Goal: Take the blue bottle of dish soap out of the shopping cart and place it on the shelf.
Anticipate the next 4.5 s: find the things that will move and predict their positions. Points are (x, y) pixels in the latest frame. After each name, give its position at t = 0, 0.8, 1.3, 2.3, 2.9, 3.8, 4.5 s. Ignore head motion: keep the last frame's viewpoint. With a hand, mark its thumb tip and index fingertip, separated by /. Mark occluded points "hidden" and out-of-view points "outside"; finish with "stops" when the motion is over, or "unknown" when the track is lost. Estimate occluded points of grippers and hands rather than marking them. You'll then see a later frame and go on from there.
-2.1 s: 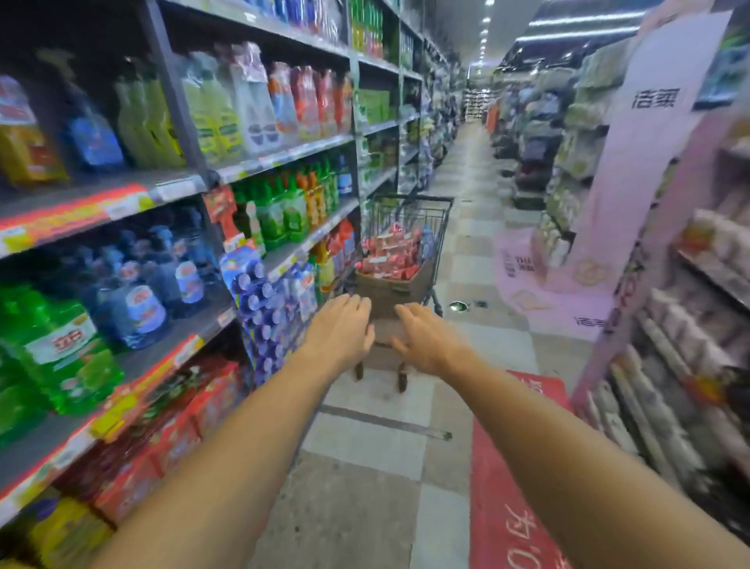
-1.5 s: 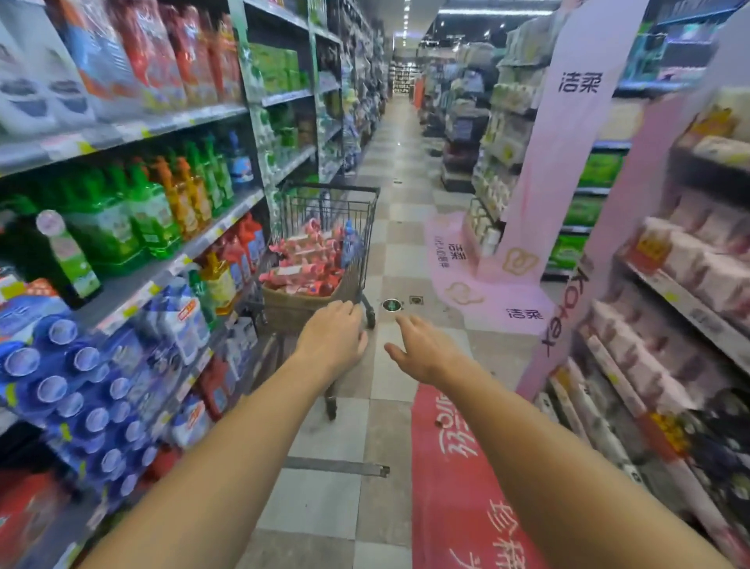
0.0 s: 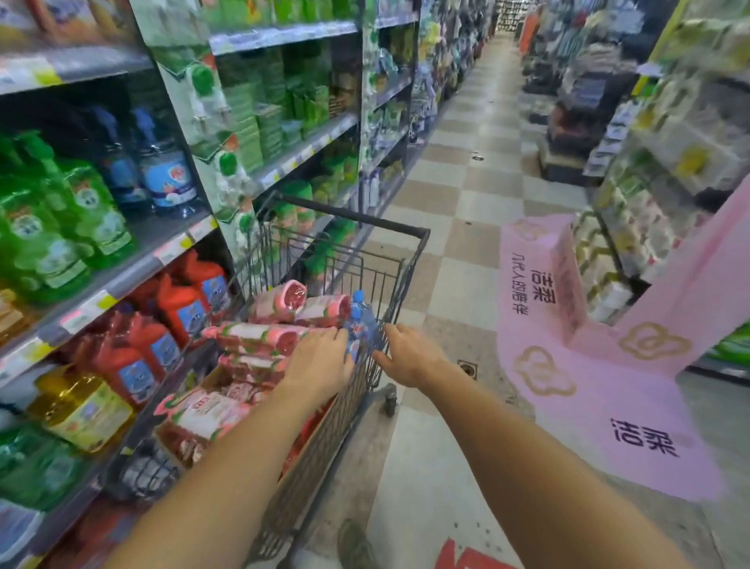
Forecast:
blue dish soap bottle: hidden hidden (355, 323) (317, 320) (252, 395) hidden hidden
blue dish soap bottle: (362, 323) (359, 318) (362, 325) (349, 326) (262, 372) hidden hidden
left hand: (350, 348)/(343, 344) (351, 317)/(345, 313) (360, 326)/(347, 318) (338, 312)/(316, 314) (257, 391)/(216, 393) unknown
right hand: (372, 348)/(384, 331) (359, 299)/(372, 302) (348, 306)/(366, 310) (349, 309)/(342, 300) (261, 361)/(245, 341) unknown

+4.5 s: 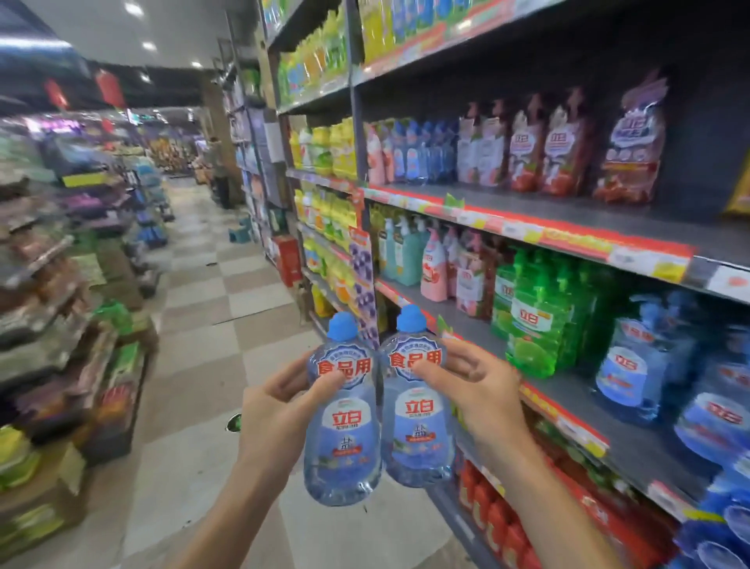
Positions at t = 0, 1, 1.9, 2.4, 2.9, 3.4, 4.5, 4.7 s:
blue dish soap bottle: (343, 420) (313, 208) (364, 156) (383, 153) (387, 159) (386, 158) (391, 154) (393, 154)
blue dish soap bottle: (415, 405) (338, 209) (380, 153) (392, 153) stops
left hand: (339, 376)/(336, 352) (309, 187)/(313, 181) (353, 135)/(363, 134) (371, 133)/(379, 133) (377, 139)/(380, 133) (379, 147)/(376, 137) (390, 168)/(378, 152) (393, 169)/(379, 153)
right hand: (407, 372)/(421, 347) (342, 194)/(348, 188) (378, 135)/(384, 133) (390, 135)/(398, 134) (392, 142)/(401, 141) (389, 151)/(397, 150) (388, 180)/(401, 169) (389, 181)/(398, 172)

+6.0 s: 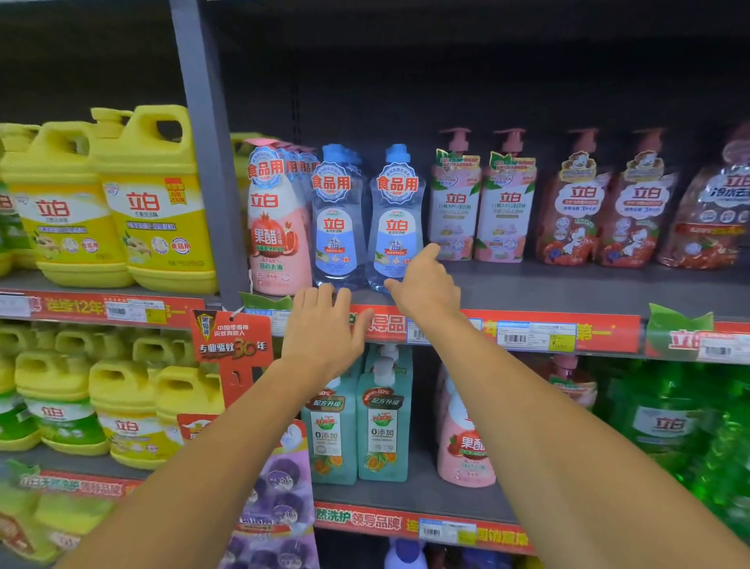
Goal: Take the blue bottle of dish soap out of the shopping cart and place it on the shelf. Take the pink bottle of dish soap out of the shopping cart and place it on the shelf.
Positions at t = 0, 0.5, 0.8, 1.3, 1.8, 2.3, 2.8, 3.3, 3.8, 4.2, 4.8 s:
left hand: (366, 308)/(341, 308) (365, 310)/(342, 292) (377, 333)/(357, 292) outside unknown
right hand: (389, 282)/(420, 261) (400, 290)/(438, 270) (404, 379)/(445, 329) outside unknown

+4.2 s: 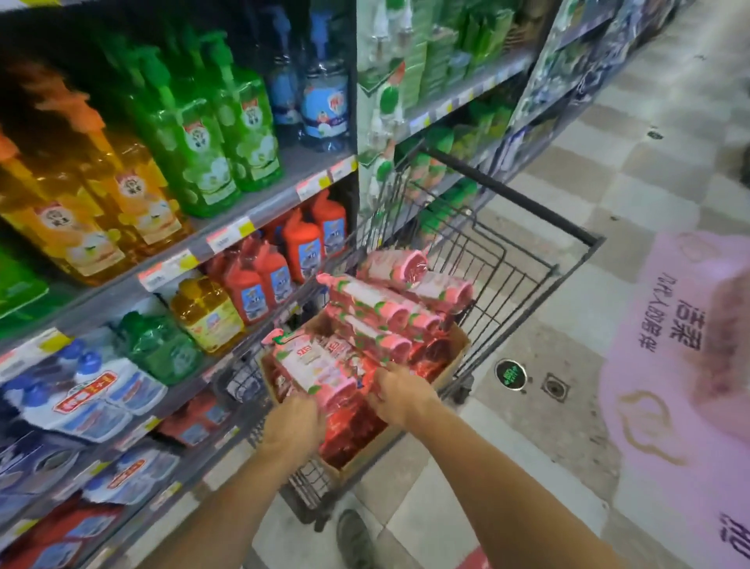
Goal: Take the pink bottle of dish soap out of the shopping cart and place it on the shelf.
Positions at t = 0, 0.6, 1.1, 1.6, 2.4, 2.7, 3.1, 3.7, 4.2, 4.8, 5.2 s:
pink pump bottle of dish soap: (312, 367) (315, 361) (309, 393) (316, 374) outside outside hidden hidden hidden hidden hidden
pink pump bottle of dish soap: (367, 302) (360, 297) (362, 314) (363, 324) (218, 466) outside hidden hidden hidden hidden hidden
left hand: (321, 403)/(316, 403) (316, 347)/(289, 358) (330, 367)/(293, 398) (337, 363)/(306, 365) (194, 560)/outside outside unknown
right hand: (371, 389)/(382, 380) (361, 276)/(374, 277) (335, 295)/(359, 302) (343, 306)/(354, 305) (193, 499)/(178, 453) outside unknown

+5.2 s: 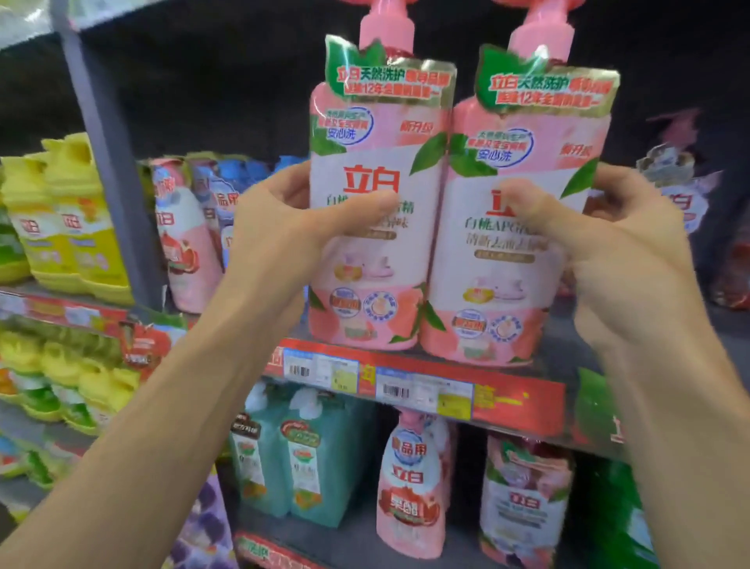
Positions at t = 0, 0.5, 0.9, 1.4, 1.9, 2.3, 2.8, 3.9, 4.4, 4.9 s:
pink pump bottle of dish soap: (373, 199) (374, 234) (376, 237) (363, 240) (375, 236) (395, 223) (401, 219) stops
pink pump bottle of dish soap: (511, 217) (458, 237) (438, 240) (441, 240) (454, 248) (461, 246) (466, 245) (466, 242) (468, 240) (463, 229)
left hand: (391, 210)/(367, 176) (367, 240)/(360, 214) (368, 250)/(344, 215) (388, 281)/(312, 207) (409, 284)/(332, 210) (421, 275)/(358, 210) (416, 268)/(370, 207) (397, 299)/(360, 322) (382, 330)/(366, 338) (385, 340)/(362, 331)
right hand: (514, 191)/(546, 166) (447, 224)/(498, 201) (433, 230)/(498, 216) (403, 291)/(469, 239) (413, 293)/(491, 241) (425, 290)/(499, 241) (430, 289)/(504, 240) (431, 293)/(506, 251) (441, 297)/(513, 263) (435, 281)/(498, 247)

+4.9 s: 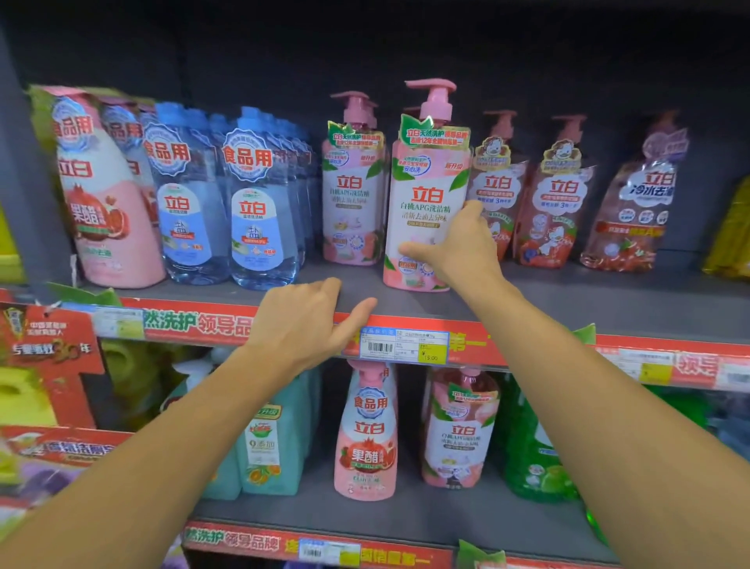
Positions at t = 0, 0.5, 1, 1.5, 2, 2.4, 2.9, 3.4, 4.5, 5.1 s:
pink pump bottle of dish soap: (425, 199) (418, 197) (415, 195) (416, 195) (406, 191) (406, 191) (406, 191) hidden hidden hidden
left hand: (370, 301)/(333, 297) (369, 298)/(331, 300) (367, 300)/(331, 302) (366, 299)/(328, 308) (365, 306)/(331, 310) (360, 405)/(366, 343) outside unknown
right hand: (400, 247)/(451, 217) (395, 242)/(445, 210) (396, 240)/(438, 215) (398, 242)/(438, 223) (390, 269)/(421, 272) (390, 396)/(430, 340) outside unknown

